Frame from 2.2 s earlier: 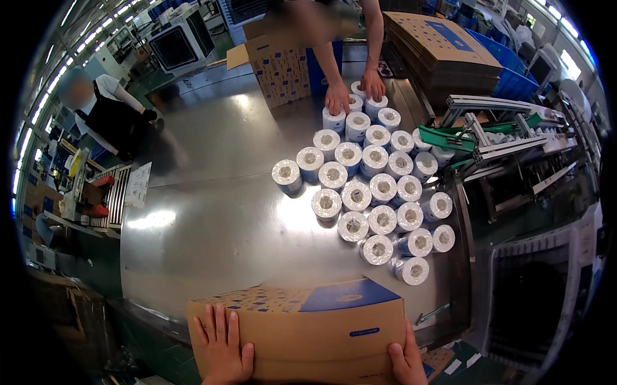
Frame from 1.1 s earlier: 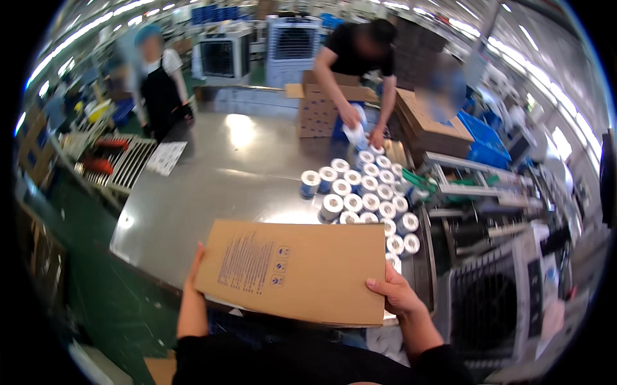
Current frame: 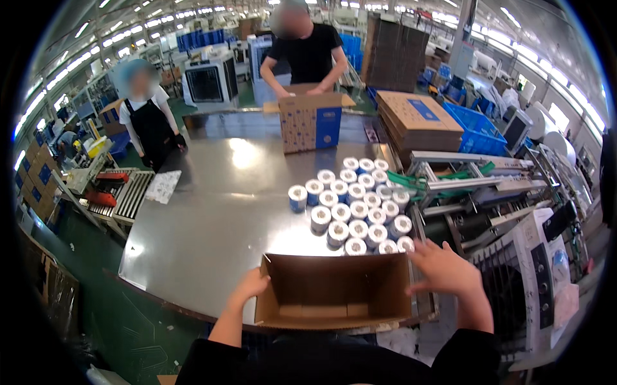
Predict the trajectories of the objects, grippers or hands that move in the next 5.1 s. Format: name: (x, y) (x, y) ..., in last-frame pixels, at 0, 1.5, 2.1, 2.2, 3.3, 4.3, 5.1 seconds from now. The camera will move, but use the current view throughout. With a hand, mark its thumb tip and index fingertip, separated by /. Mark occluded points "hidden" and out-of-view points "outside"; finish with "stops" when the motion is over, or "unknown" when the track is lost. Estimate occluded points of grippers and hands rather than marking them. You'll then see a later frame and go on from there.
brown cardboard box with blue print: (334, 291) (318, 279) (305, 268) stops
wrapped toilet paper roll: (320, 218) (320, 218) (320, 218) (320, 212) (278, 262) (269, 270) (269, 270)
wrapped toilet paper roll: (337, 234) (337, 234) (337, 234) (338, 227) (289, 295) hidden (267, 301)
wrapped toilet paper roll: (355, 247) (355, 247) (355, 247) (355, 247) (339, 252) hidden (294, 286)
wrapped toilet paper roll: (387, 269) (387, 269) (387, 269) (387, 269) (344, 283) hidden (291, 302)
wrapped toilet paper roll: (359, 210) (359, 210) (359, 210) (359, 210) (359, 210) (350, 220) (325, 272)
wrapped toilet paper roll: (358, 230) (358, 230) (358, 230) (358, 230) (358, 230) (356, 240) (343, 292)
wrapped toilet paper roll: (377, 235) (377, 235) (377, 235) (377, 235) (377, 235) (374, 248) (397, 212)
wrapped toilet paper roll: (388, 248) (388, 248) (388, 248) (388, 248) (388, 248) (355, 263) (374, 250)
left hand: (269, 278)/(264, 274) (321, 261)/(310, 268) (326, 231)/(324, 219) (329, 231)/(326, 218) (283, 285)/(283, 278) (357, 240)/(361, 229) (335, 277)/(337, 273)
right hand: (412, 286)/(414, 241) (367, 316)/(377, 302) (393, 283)/(391, 283) (396, 281)/(397, 279) (366, 283)/(357, 264) (357, 263)/(374, 253) (386, 255)/(393, 234)

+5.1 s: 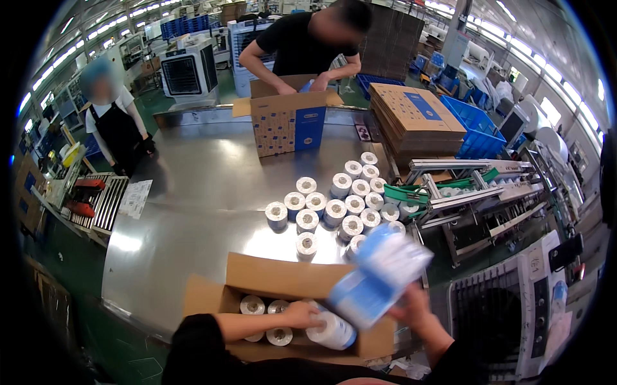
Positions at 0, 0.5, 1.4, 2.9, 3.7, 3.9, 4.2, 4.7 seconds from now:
wrapped toilet paper roll: (308, 312) (294, 324) hidden (296, 312) (296, 312) (296, 312) hidden hidden
wrapped toilet paper roll: (331, 331) (294, 344) hidden (294, 330) (294, 330) (294, 330) hidden hidden
wrapped toilet paper roll: (393, 258) (325, 316) hidden (321, 313) (321, 313) (321, 313) hidden hidden
wrapped toilet paper roll: (364, 296) (318, 339) hidden (319, 335) (319, 335) (319, 335) hidden hidden
wrapped toilet paper roll: (308, 221) (308, 221) (308, 221) (235, 307) (229, 309) stops
wrapped toilet paper roll: (307, 246) (307, 246) (307, 246) (235, 335) (228, 333) stops
wrapped toilet paper roll: (381, 252) (381, 252) (381, 252) (270, 347) (259, 338) stops
wrapped toilet paper roll: (401, 249) (401, 249) (401, 249) (267, 318) (259, 313) stops
wrapped toilet paper roll: (335, 211) (335, 211) (335, 211) (335, 211) (299, 229) (295, 218) (294, 320) (289, 316)
wrapped toilet paper roll: (351, 227) (351, 227) (351, 227) (351, 227) (320, 238) (319, 226) (322, 327) (289, 344)
wrapped toilet paper roll: (358, 245) (358, 245) (358, 245) (358, 245) (349, 256) (360, 264) (375, 264) (317, 343)
wrapped toilet paper roll: (377, 232) (377, 232) (377, 232) (377, 232) (370, 248) (376, 248) (405, 231) (320, 317)
left hand: (320, 319)/(322, 311) (321, 334)/(317, 332) (335, 296)/(348, 303) (235, 331)/(237, 323) (316, 233)/(311, 231) (302, 227)/(300, 224) (300, 322)/(306, 313) (289, 339)/(296, 333)
right hand: (379, 308)/(387, 283) (316, 330)/(320, 320) (314, 337)/(310, 336) (277, 340)/(274, 326) (353, 256)/(368, 250) (369, 261)/(379, 250) (391, 275)/(404, 250) (318, 336)/(321, 322)

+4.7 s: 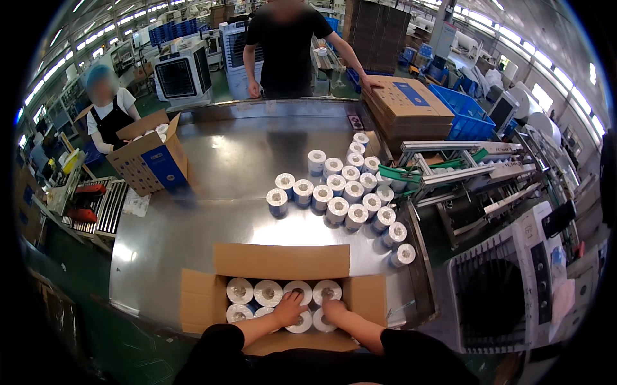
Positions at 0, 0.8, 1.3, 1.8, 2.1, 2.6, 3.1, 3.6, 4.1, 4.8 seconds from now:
right hand: (326, 313)/(328, 298) (324, 309)/(325, 298) (312, 286)/(317, 288) (471, 300)/(428, 270) (425, 240)/(374, 181) (296, 282)/(291, 261) (293, 277)/(291, 261) stops

